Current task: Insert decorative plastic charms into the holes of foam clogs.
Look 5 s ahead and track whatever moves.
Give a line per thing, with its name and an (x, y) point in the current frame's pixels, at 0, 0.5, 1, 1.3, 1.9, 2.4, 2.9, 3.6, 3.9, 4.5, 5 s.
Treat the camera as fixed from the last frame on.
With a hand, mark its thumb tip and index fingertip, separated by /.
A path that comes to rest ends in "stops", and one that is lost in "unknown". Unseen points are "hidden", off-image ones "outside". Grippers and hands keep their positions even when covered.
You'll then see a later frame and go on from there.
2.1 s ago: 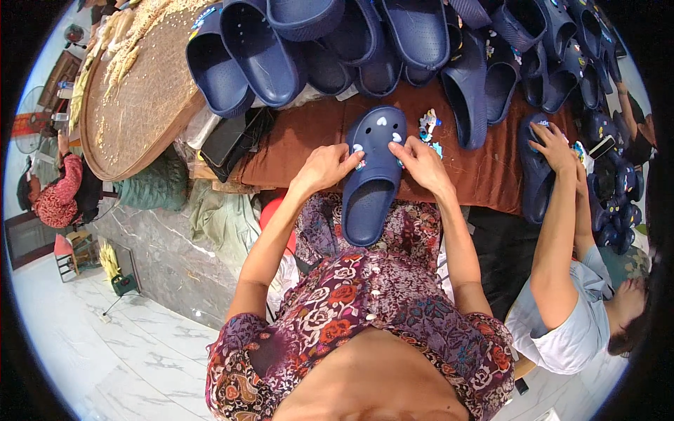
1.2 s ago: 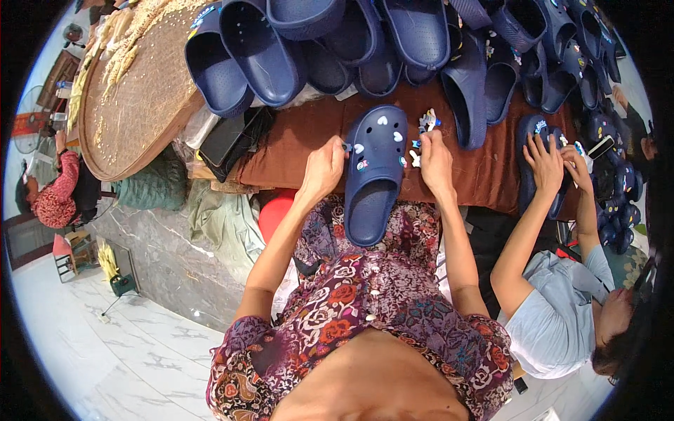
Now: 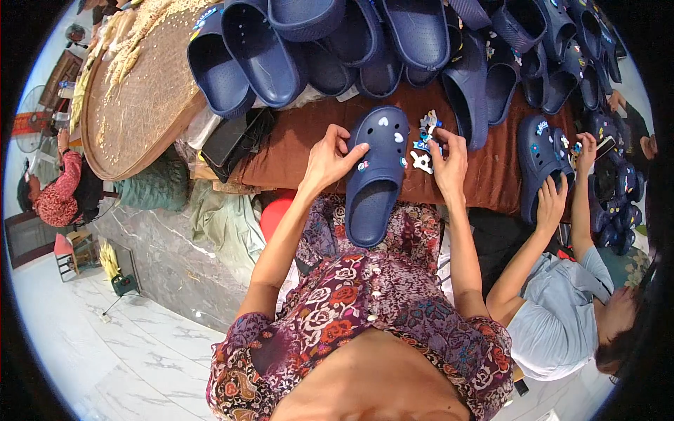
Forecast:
navy foam clog with small charms: (376, 175) (375, 175) (377, 175) (376, 175) (374, 175) (371, 191) (378, 173) (332, 168) (328, 167) stops
navy foam clog: (261, 47) (261, 47) (261, 47) (261, 47) (261, 47) (261, 47) (261, 47) (261, 47) (261, 47) (261, 47) (258, 32)
left hand: (362, 146)/(345, 139) (364, 147)/(343, 150) (364, 144)/(346, 147) (364, 145)/(347, 147) (357, 142)/(350, 142) (401, 136)/(392, 136) (382, 184)/(374, 141) (316, 175)/(316, 137) (313, 168)/(305, 134) (315, 148)/(290, 118) (274, 90)/(286, 84)
right hand: (431, 140)/(438, 131) (389, 134)/(410, 142) (406, 127)/(412, 134) (422, 135)/(431, 129) (384, 178)/(406, 151) (400, 148)/(404, 128) (441, 134)/(442, 123) (348, 184)/(361, 148) (350, 176)/(359, 147) (398, 117)/(400, 104) (338, 55)/(351, 12)

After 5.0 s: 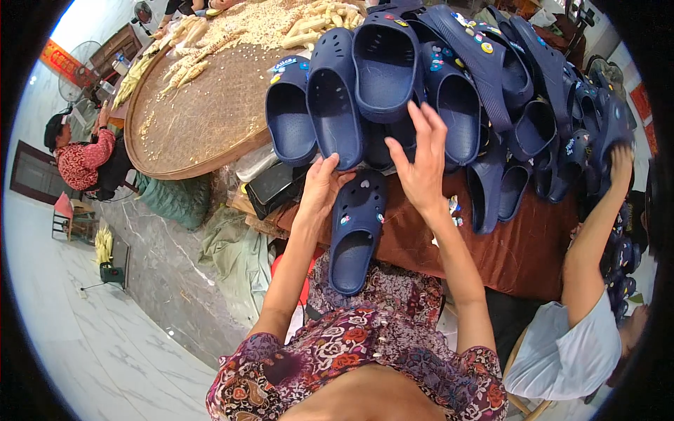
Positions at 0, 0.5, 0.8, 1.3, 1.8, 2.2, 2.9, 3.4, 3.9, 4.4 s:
navy foam clog with small charms: (356, 230) (356, 230) (356, 230) (356, 230) (356, 230) (352, 229) (338, 219) stops
navy foam clog: (334, 100) (309, 131) (281, 139) (376, 177) (429, 245) (395, 248) (383, 235) (383, 235) (386, 234) (395, 245)
navy foam clog with colorful charms: (386, 65) (383, 62) (335, 80) (329, 97) stops
blue Alice banner charm: (443, 228) (443, 228) (443, 228) (443, 228) (443, 228) (443, 228) (443, 228) (440, 226) (443, 226) (414, 222)
left hand: (331, 153)/(340, 150) (297, 204)/(311, 196) (286, 217)/(296, 208) (339, 251)/(339, 220) (386, 288)/(383, 258) (329, 236)/(339, 205) (327, 228)/(327, 198) (391, 272)/(398, 256) (384, 245)/(390, 227) (391, 250)/(404, 235)
right hand: (392, 139)/(411, 107) (383, 125)/(391, 105) (354, 138)/(353, 119) (421, 178)/(414, 165) (431, 257)/(433, 247) (400, 258)/(413, 242) (415, 248)/(421, 236) (448, 233)/(450, 226) (447, 235)/(452, 230) (422, 227)/(422, 221)

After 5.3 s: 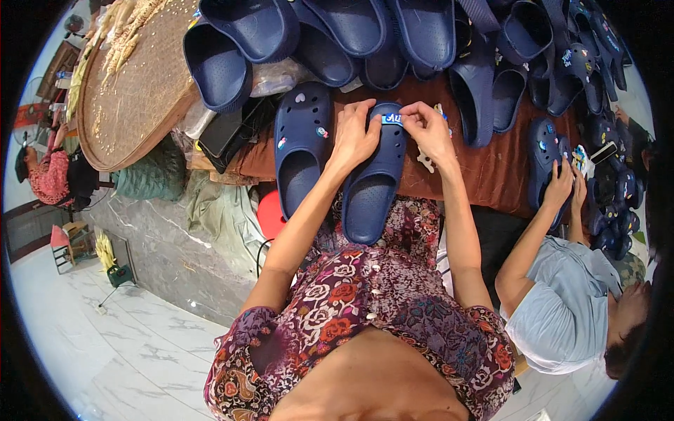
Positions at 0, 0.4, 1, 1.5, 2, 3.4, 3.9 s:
left hand: (377, 118)/(371, 100) (392, 116)/(374, 99) (393, 116)/(372, 99) (391, 116)/(372, 100) (389, 116)/(371, 99) (370, 161)/(364, 139) (367, 160)/(364, 139)
right hand: (403, 118)/(402, 114) (403, 120)/(403, 117) (398, 116)/(399, 100) (395, 118)/(395, 101) (400, 119)/(403, 105) (435, 133)/(434, 127) (422, 137)/(426, 132)

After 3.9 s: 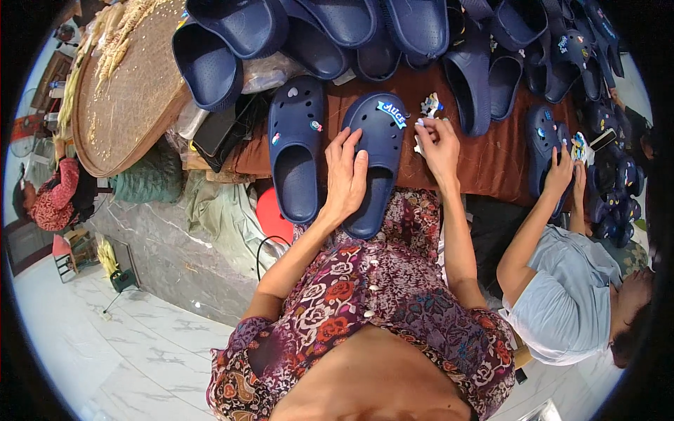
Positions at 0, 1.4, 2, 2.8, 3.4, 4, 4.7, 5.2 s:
navy foam clog: (373, 164) (372, 166) (372, 165) (376, 164) (380, 163) (382, 168) (388, 167) (392, 168)
pale heart charm: (420, 122) (395, 135) (393, 134) (405, 140) stops
white rabbit charm: (418, 147) (418, 147) (418, 147) (418, 147) (426, 133) (378, 134) (378, 139) (380, 142)
left hand: (362, 153)/(359, 132) (360, 130)/(364, 109) (361, 133)/(367, 110) unknown
right hand: (418, 128)/(422, 122) (396, 131)/(407, 119) (389, 133)/(399, 112) (434, 145)/(437, 136) (425, 142)/(431, 139) (390, 140)/(389, 131) (412, 166)/(411, 153) (414, 169)/(416, 153)

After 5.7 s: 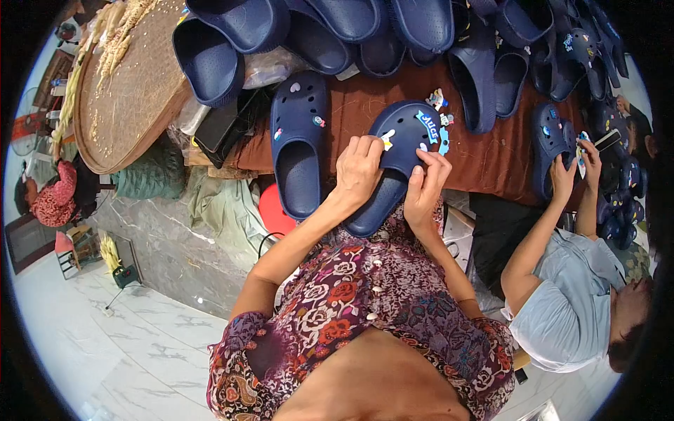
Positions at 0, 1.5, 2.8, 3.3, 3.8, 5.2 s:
navy foam clog: (394, 167) (389, 169) (386, 164) (376, 163) stops
white rabbit charm: (386, 140) (388, 142) (369, 145) stops
small pink and blue charm: hidden hidden hidden hidden (434, 121) (377, 116)
left hand: (375, 167)/(381, 144) (369, 162)/(380, 143) (366, 158)/(369, 131) (359, 163)/(355, 137) (362, 161)/(355, 137) (371, 111)/(372, 107)
right hand: (416, 167)/(420, 150) (412, 148)/(410, 133) (426, 146)/(430, 128) (407, 153)/(415, 130) (433, 127)/(440, 120) (397, 119)/(405, 105)

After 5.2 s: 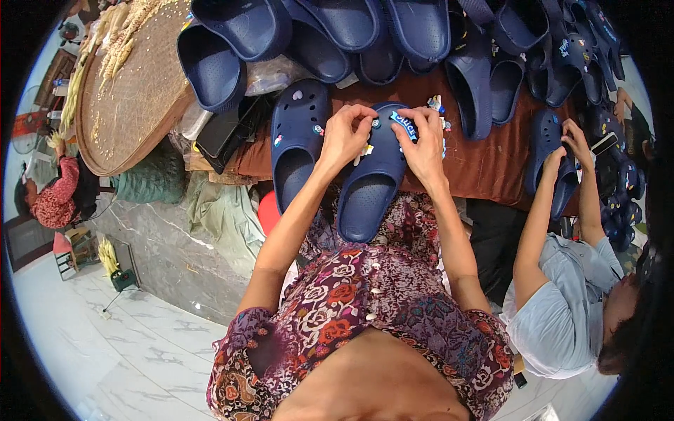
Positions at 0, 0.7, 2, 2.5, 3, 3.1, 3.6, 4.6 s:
navy foam clog: (376, 172) (377, 171) (382, 176) (375, 173) (376, 172) (377, 172) (377, 170) (427, 80)
left hand: (370, 119)/(370, 115) (379, 120)/(372, 105) (387, 130)/(374, 102) (360, 123)/(356, 108) (371, 152)/(368, 129) (370, 153)/(366, 129) (368, 182)/(345, 146) (362, 58)/(326, 31)
right hand: (395, 126)/(403, 113) (398, 126)/(411, 108) (408, 133)/(416, 119) (422, 134)/(425, 123) (402, 134)/(409, 130) (403, 133)/(409, 129) (419, 159)/(422, 149) (427, 156)/(434, 130)

